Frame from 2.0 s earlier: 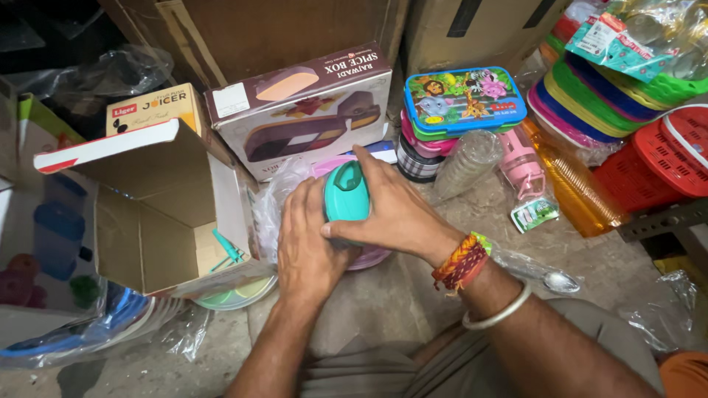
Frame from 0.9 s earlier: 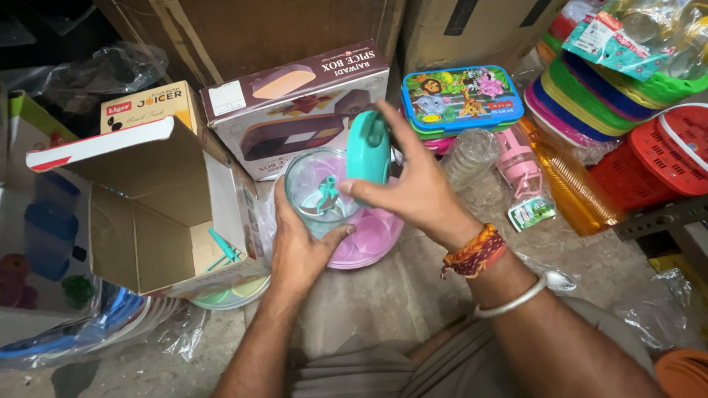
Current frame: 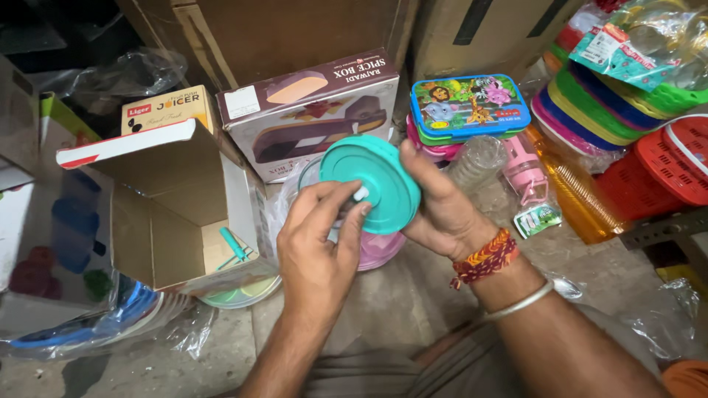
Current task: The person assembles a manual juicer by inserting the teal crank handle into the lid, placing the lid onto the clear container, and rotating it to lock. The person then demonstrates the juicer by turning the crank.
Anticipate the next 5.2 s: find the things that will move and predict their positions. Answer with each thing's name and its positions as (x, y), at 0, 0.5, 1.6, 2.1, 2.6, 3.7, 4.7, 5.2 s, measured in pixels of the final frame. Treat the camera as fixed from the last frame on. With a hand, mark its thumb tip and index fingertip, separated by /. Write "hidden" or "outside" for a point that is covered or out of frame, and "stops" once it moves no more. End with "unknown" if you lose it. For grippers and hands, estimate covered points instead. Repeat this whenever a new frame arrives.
teal round lid with pull handle: (370, 185) (356, 193) (335, 185) (329, 181) (310, 180) (331, 181) (334, 184) (344, 184)
left hand: (363, 208)/(355, 183) (345, 205)/(343, 186) (320, 190)/(323, 176) (311, 188)/(314, 171) (291, 186)/(293, 170) (312, 186)/(314, 171) (312, 186)/(320, 175) (309, 178)/(332, 160)
right hand: (408, 141)/(355, 152) (377, 171)/(354, 150) (395, 169)/(390, 167) (393, 163)/(389, 143) (406, 154)/(398, 142) (377, 170)/(373, 156) (375, 172)/(373, 159) (320, 242)/(321, 180)

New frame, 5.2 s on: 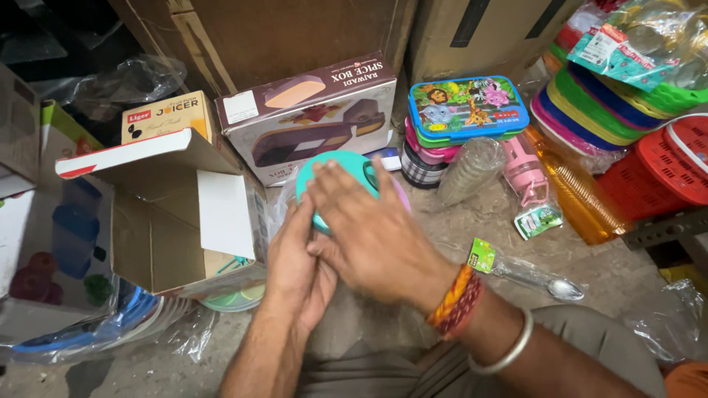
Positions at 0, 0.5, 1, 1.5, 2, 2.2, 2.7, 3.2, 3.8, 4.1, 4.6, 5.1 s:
teal round lid with pull handle: (337, 190) (336, 202) (355, 181) (332, 196) (333, 193) (340, 191) (333, 192) (335, 191) (332, 186) (333, 188) (338, 188) (320, 184)
left hand: (302, 184)/(325, 166) (297, 198)/(325, 187) (328, 197)/(307, 169) (301, 197)/(305, 186) (322, 204)/(307, 174) (330, 206)/(311, 172) (324, 203)/(303, 173) (328, 207)/(307, 173) (325, 204)/(301, 173) (327, 205)/(305, 172) (334, 206)/(314, 174) (305, 202)/(291, 180)
right hand: (315, 247)/(316, 186) (321, 249)/(330, 168) (377, 159)/(359, 150) (365, 178)/(367, 154) (346, 202)/(351, 192) (349, 186)/(368, 194) (344, 202)/(347, 190) (349, 201)/(355, 190) (348, 192)/(360, 197) (347, 196)/(361, 200) (351, 192)/(364, 205) (370, 168)/(381, 159)

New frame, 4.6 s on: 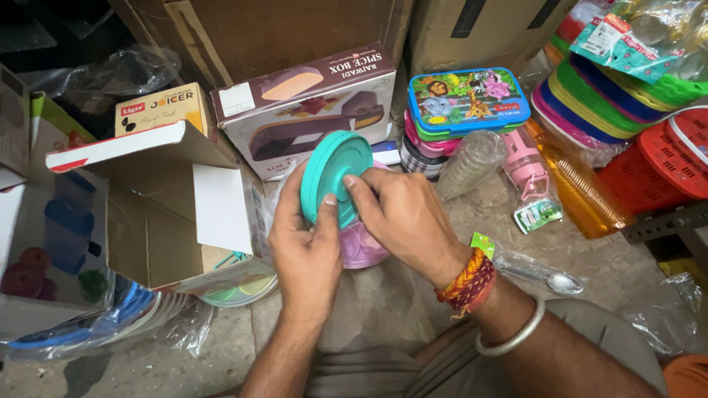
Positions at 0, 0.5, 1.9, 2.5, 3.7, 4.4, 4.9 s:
teal round lid with pull handle: (336, 179) (316, 175) (310, 170) (336, 189) (323, 191) (275, 191) (326, 193)
clear plastic container: hidden (355, 208) (355, 208) (355, 208) (355, 208) (355, 208) (342, 199)
left hand: (332, 197)/(311, 164) (303, 193)/(288, 171) (341, 209)/(318, 161) (286, 177)/(314, 156) (303, 200)/(331, 162) (226, 184)/(294, 153) (272, 176)/(338, 165)
right hand: (349, 182)/(363, 196) (368, 158)/(380, 148) (344, 186)/(350, 149) (343, 216)/(321, 176) (375, 159)/(359, 150) (278, 247)/(299, 165) (327, 261)/(320, 139)

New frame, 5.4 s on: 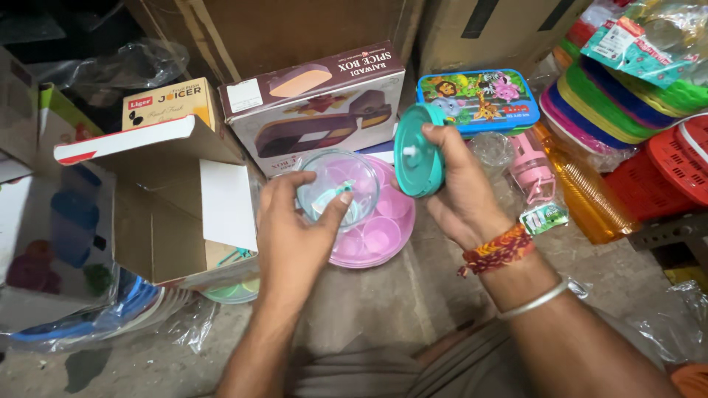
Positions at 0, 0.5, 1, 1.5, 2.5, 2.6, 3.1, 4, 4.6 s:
teal round lid with pull handle: (419, 150) (390, 192) (383, 197) stops
clear plastic container: (337, 191) (331, 196) (331, 198) (324, 196) (330, 197) stops
teal blade shaft: (336, 197) (336, 197) (336, 197) (327, 206) (350, 163) (343, 166) (338, 166) stops
left hand: (344, 204)/(309, 181) (361, 236)/(304, 180) (361, 230)/(287, 170) (353, 234)/(278, 178) (306, 187)/(302, 180) (310, 189)/(305, 182) (303, 186)/(299, 177) (302, 186)/(298, 166) (292, 182)/(296, 171)
right hand: (431, 131)/(413, 130) (421, 179)/(410, 169) (393, 168)/(395, 152) (347, 203)/(335, 191) (387, 151)/(381, 142) (384, 153)/(376, 143) (382, 156)/(380, 156) (387, 157)/(387, 156) (382, 164)/(380, 159)

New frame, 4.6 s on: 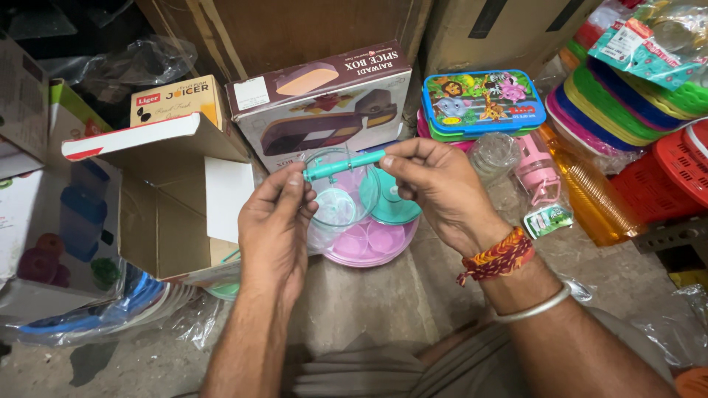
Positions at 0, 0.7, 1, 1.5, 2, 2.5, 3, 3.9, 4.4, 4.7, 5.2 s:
teal blade shaft: (344, 165) (346, 158) (345, 159) (344, 164) (341, 164) (349, 165) (345, 162) (343, 165) (350, 167) (366, 153) (385, 130)
left hand: (298, 178)/(302, 167) (308, 180)/(303, 170) (307, 181)/(303, 174) (310, 185)/(305, 178) (300, 181)/(296, 170) (307, 186)/(308, 177) (305, 183)/(302, 164) (303, 179)/(301, 170) (313, 187)/(310, 179) (321, 199)/(298, 186) (359, 231)/(328, 219)
right hand: (388, 161)/(386, 156) (391, 158)/(388, 152) (390, 157)/(388, 154) (391, 154)/(393, 154) (388, 168)/(384, 159) (395, 155)/(394, 152) (391, 161)/(387, 155) (387, 165)/(382, 153) (390, 166)/(382, 151) (402, 149)/(396, 140) (421, 129)/(418, 121)

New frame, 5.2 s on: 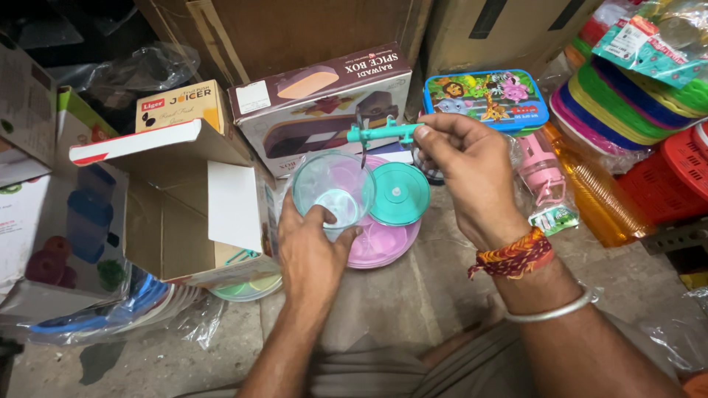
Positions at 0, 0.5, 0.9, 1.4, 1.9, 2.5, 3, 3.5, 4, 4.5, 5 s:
clear plastic container: (332, 196) (303, 152) (297, 138) (293, 135) (318, 168) (332, 154) (343, 181) (343, 172) (350, 169) (356, 168) (365, 159)
teal blade shaft: (385, 133) (402, 130) (363, 186) (348, 195) hidden hidden hidden hidden hidden hidden hidden
left hand: (361, 232)/(330, 221) (344, 197)/(312, 204) (341, 189)/(307, 195) (327, 184)/(298, 189) (331, 192)/(260, 144) (312, 183)/(288, 139) (280, 176)/(325, 158) (287, 173)/(333, 158) (299, 163)/(325, 148) (299, 161)/(332, 146) (322, 172)/(329, 142)
right hand: (421, 131)/(418, 123) (428, 134)/(431, 129) (375, 183)/(376, 177) (365, 200)/(361, 186) (404, 142)/(402, 124) (355, 190)/(333, 181) (372, 231)/(350, 216) (367, 150)/(321, 132) (356, 154)/(308, 144) (368, 163)/(326, 150) (386, 142)/(334, 137)

